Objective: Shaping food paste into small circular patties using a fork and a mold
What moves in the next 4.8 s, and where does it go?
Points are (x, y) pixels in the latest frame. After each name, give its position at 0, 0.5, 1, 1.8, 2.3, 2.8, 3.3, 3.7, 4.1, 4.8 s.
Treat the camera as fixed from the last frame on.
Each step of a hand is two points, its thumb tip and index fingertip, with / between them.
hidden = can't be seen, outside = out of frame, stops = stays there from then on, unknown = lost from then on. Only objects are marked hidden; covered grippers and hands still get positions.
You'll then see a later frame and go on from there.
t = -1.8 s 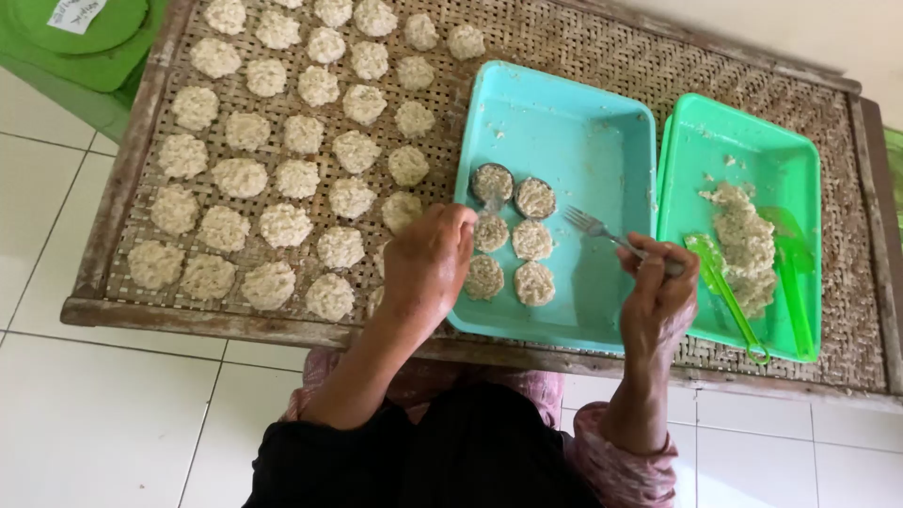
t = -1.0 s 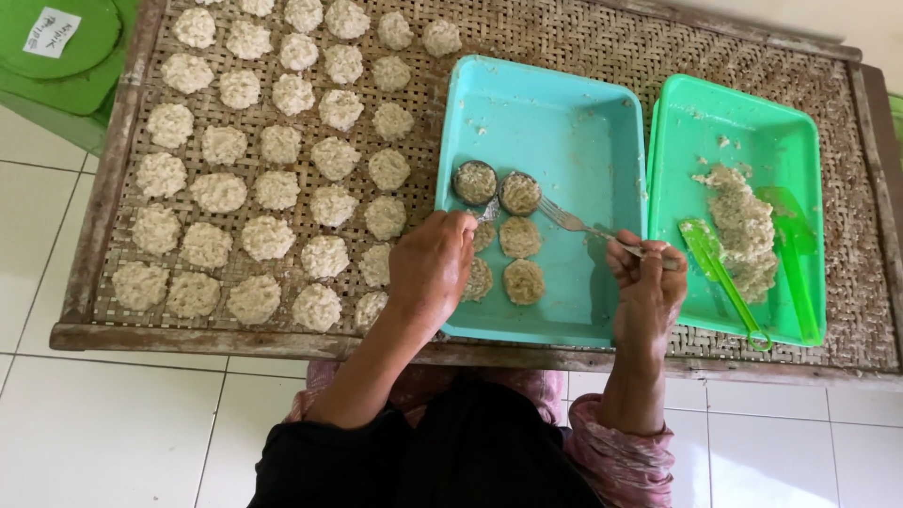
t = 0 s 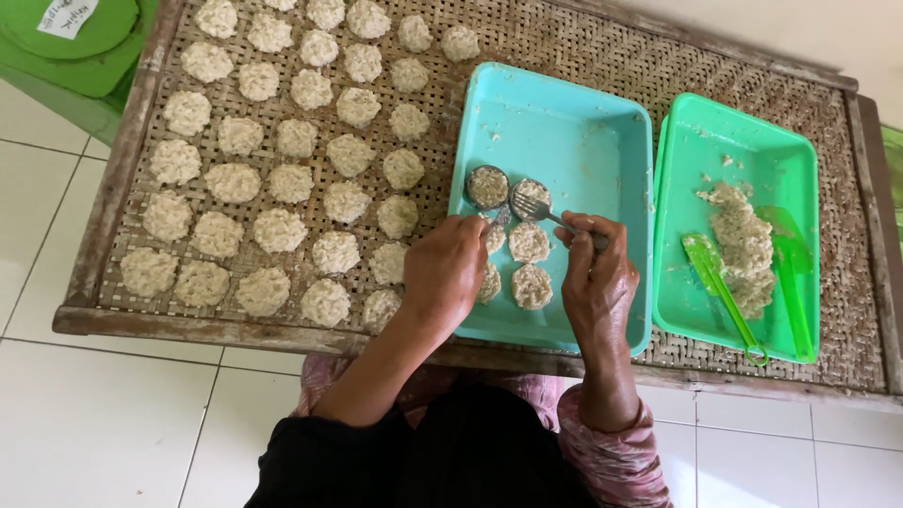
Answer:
metal fork: (556, 220) (579, 224) (633, 201) (577, 175) (570, 188) (579, 184) (561, 232) (566, 235) (552, 237) (545, 238)
metal fork: (497, 223) (504, 221) (548, 177) (500, 158) (467, 183) (462, 183) (465, 173) stops
metal ring mold: (529, 199) (529, 199) (568, 168) (543, 152) stops
left hand: (482, 243)/(481, 237) (487, 243)/(488, 236) (529, 191)/(533, 186) (483, 170)/(486, 169) (451, 203)/(451, 199) (445, 204)/(443, 199) (452, 192)/(453, 187) stops
right hand: (586, 232)/(579, 225) (637, 238)/(630, 233) (690, 224)/(687, 217) (592, 190)/(582, 190) (615, 193)/(608, 186) (634, 185)/(628, 179) (611, 233)/(603, 230) (619, 248)/(613, 244) (596, 245)/(591, 248) (595, 250)/(587, 250)

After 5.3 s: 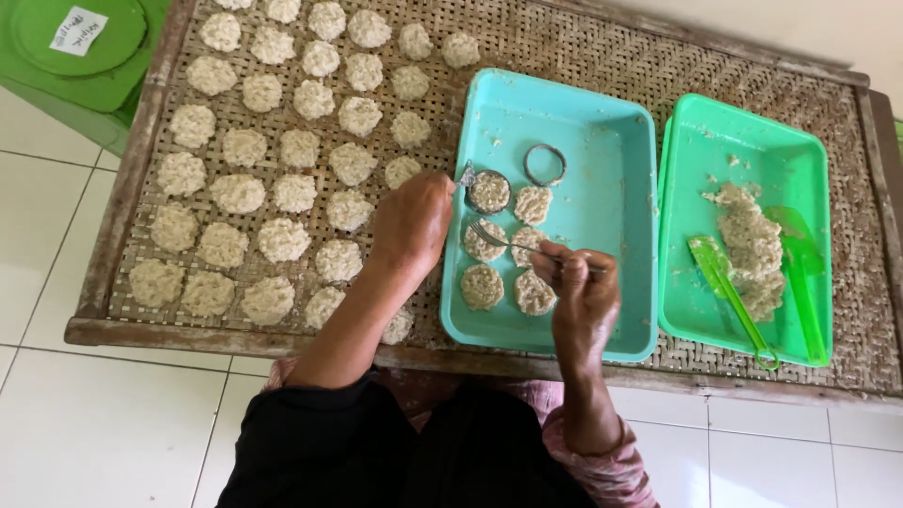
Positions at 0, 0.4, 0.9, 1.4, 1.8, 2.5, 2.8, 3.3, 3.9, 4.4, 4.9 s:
metal fork: (525, 248) (499, 241) (540, 198) (578, 170) (556, 166) (591, 169) (610, 174) (527, 203) (523, 210) (561, 255) (598, 299)
metal fork: (464, 181) (463, 183) (463, 170) (469, 160) (469, 160) (473, 162) (471, 164) (467, 183) (455, 200) (521, 219) (542, 282)
metal ring mold: (488, 192) (489, 193) (505, 166) (505, 155) (489, 151) stops
left hand: (446, 201)/(449, 197) (445, 198)/(446, 197) (448, 190)/(448, 187) (458, 178)/(455, 181) (454, 179)/(455, 179) (459, 181)/(458, 182) (457, 181)/(456, 183) (452, 202)/(454, 198) (439, 220)/(442, 217) (486, 249)/(495, 240) (525, 312)/(528, 316)
right hand: (584, 257)/(575, 255) (523, 261)/(521, 262) (570, 217)/(566, 216) (607, 186)/(592, 182) (578, 177)/(565, 169) (618, 181)/(605, 173) (639, 195)/(625, 184) (569, 226)/(552, 221) (563, 228)/(546, 225) (590, 258)/(571, 253) (595, 344)/(570, 326)

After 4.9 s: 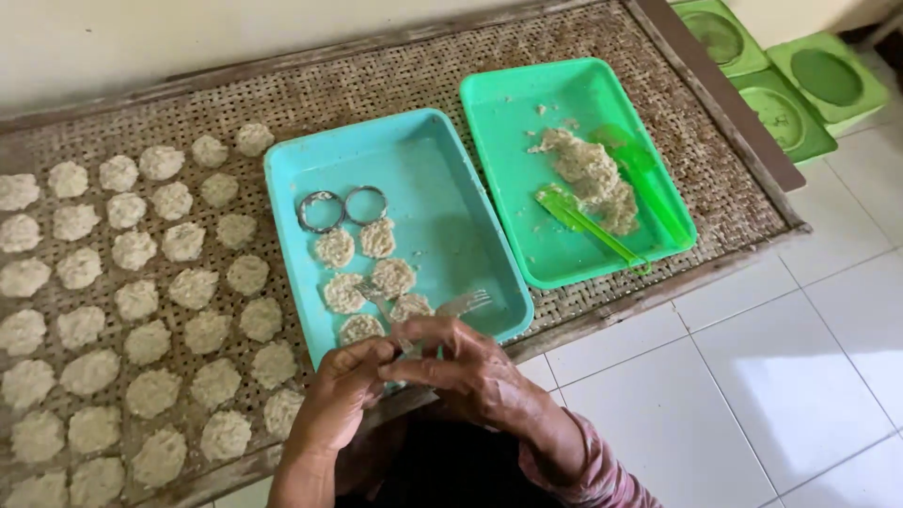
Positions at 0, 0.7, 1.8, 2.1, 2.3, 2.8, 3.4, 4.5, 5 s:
metal fork: (430, 319) (269, 352) (260, 385) (262, 381) (266, 377) (266, 369) (254, 382) (282, 363) (282, 363)
metal fork: (388, 319) (338, 301) (320, 305) (328, 308) (329, 307) (329, 301) (303, 306) (314, 310) (310, 314)
small green plastic spatula: (593, 229) (593, 229) (665, 211) (658, 211) (654, 222) (623, 224) (503, 163) (354, 173) (359, 173)
left hand: (383, 358)/(390, 358) (331, 349)/(338, 334) (325, 351)/(326, 342) (330, 350)/(330, 344) (331, 348)/(333, 345) (330, 344)/(331, 336) (312, 354)/(310, 337) (321, 352)/(324, 354) (317, 351)/(323, 350)
right hand: (419, 382)/(391, 376) (551, 275)/(548, 244) (676, 250)/(664, 220) (668, 230)/(657, 210) (661, 232)/(649, 218) (635, 235)/(622, 219) (503, 204)/(484, 168) (366, 204)/(330, 198) (375, 199)/(335, 197)

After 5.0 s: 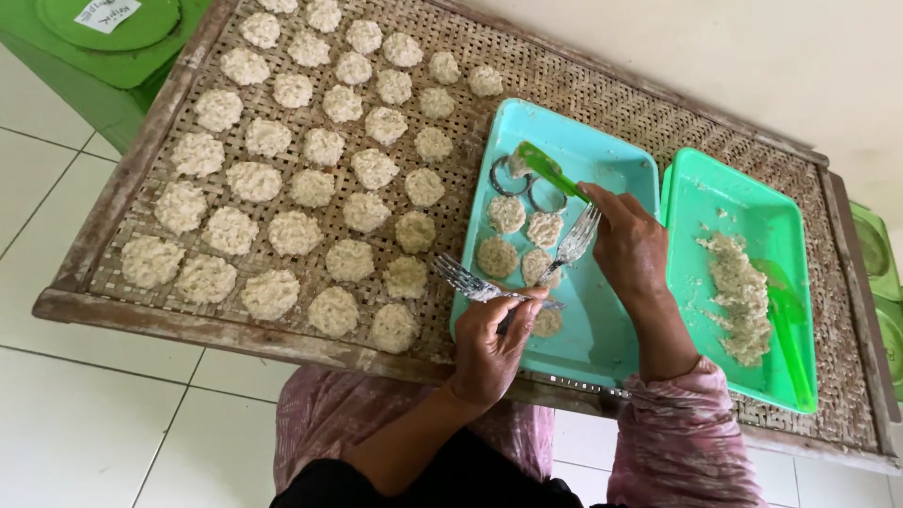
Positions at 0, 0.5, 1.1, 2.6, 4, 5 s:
metal fork: (499, 294) (498, 293) (495, 291) (487, 290) (529, 165) (552, 156)
metal fork: (552, 268) (551, 269) (553, 265) (552, 266) (563, 190) (557, 191)
small green plastic spatula: (564, 183) (564, 183) (579, 185) (773, 268) (639, 206) (630, 205)
left hand: (539, 301)/(540, 303) (538, 303)/(539, 305) (538, 301)/(532, 306) (538, 301)/(542, 293) (563, 202)/(547, 212) (556, 199)/(546, 205)
right hand: (606, 210)/(579, 190) (604, 209)/(576, 186) (609, 217)/(591, 186) (780, 282)/(782, 272) (660, 231)/(657, 209) (647, 229)/(643, 206)

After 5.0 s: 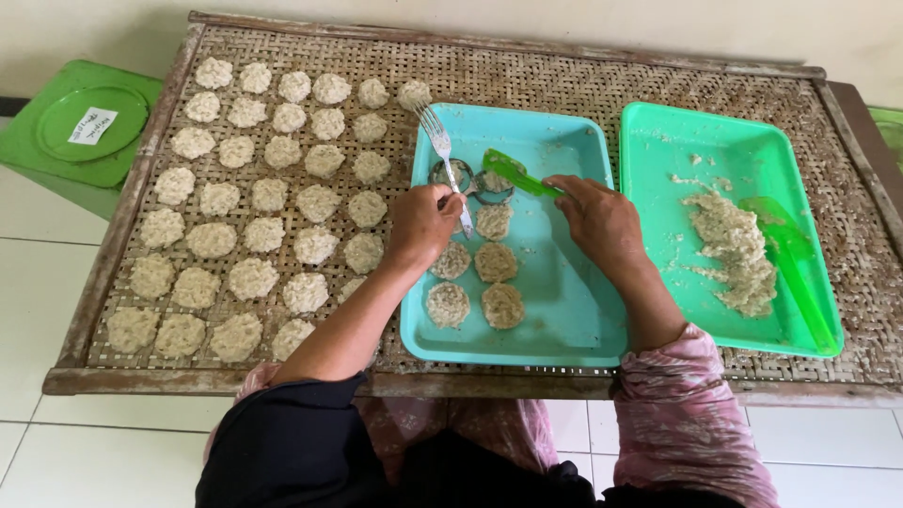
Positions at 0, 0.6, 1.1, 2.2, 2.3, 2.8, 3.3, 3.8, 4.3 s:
metal fork: (447, 165) (449, 162) (450, 164) (440, 161) (438, 161) (433, 159) (429, 157) (432, 149) (426, 148)
metal fork: (463, 193) (464, 192) (466, 190) (469, 188) (469, 187) (467, 184) (462, 181) (467, 174) (464, 173)
small green plastic spatula: (536, 186) (538, 182) (538, 176) (756, 194) (758, 190) (742, 197) (775, 176) (745, 180) (768, 185)
left hand: (462, 200)/(460, 209) (463, 197)/(464, 204) (464, 196)/(464, 203) (464, 198)/(462, 199) (462, 198)/(459, 201) (461, 195)/(454, 201) (454, 192)/(449, 193) (457, 190)/(451, 183) (451, 188)/(450, 182)
right hand: (559, 203)/(547, 184) (560, 201)/(549, 181) (561, 197)/(549, 176) (772, 198)/(784, 192) (787, 194)/(785, 191) (774, 198)/(769, 193) (823, 167)/(816, 173) (772, 179)/(773, 168) (812, 177)/(807, 178)

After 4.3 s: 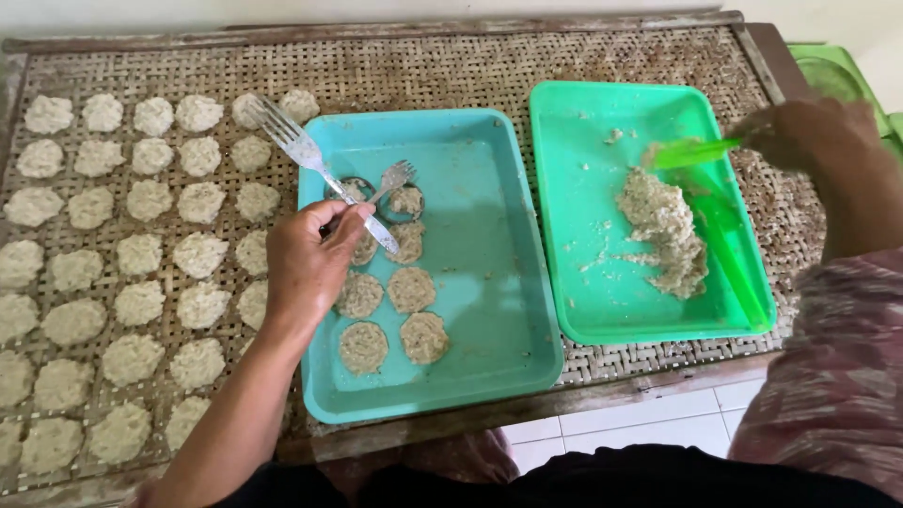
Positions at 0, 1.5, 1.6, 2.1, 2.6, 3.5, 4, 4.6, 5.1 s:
metal fork: (326, 175) (254, 167) (254, 168) (291, 179) (293, 183) (300, 191) (307, 192) (292, 201) (303, 196)
metal fork: (377, 196) (307, 184) (303, 183) (328, 199) (332, 206) (332, 219) (337, 219) (331, 221) (358, 204)
small green plastic spatula: (713, 150) (591, 119) (523, 142) (429, 173) (429, 171) (422, 178) (432, 166) (676, 221) (610, 251)
left hand: (364, 216)/(364, 208) (298, 200)/(301, 214) (295, 199)/(300, 206) (325, 214)/(333, 219) (327, 219)/(333, 224) (335, 229)/(339, 235) (340, 227)/(344, 233) (333, 234)/(335, 234) (347, 226)/(357, 226)
right hand: (754, 137)/(750, 137) (626, 131)/(614, 104) (562, 140)/(544, 130) (457, 165)/(440, 160) (458, 164)/(441, 158) (452, 178)/(439, 171) (472, 170)/(456, 160) (688, 245)/(705, 225) (611, 241)/(613, 213)

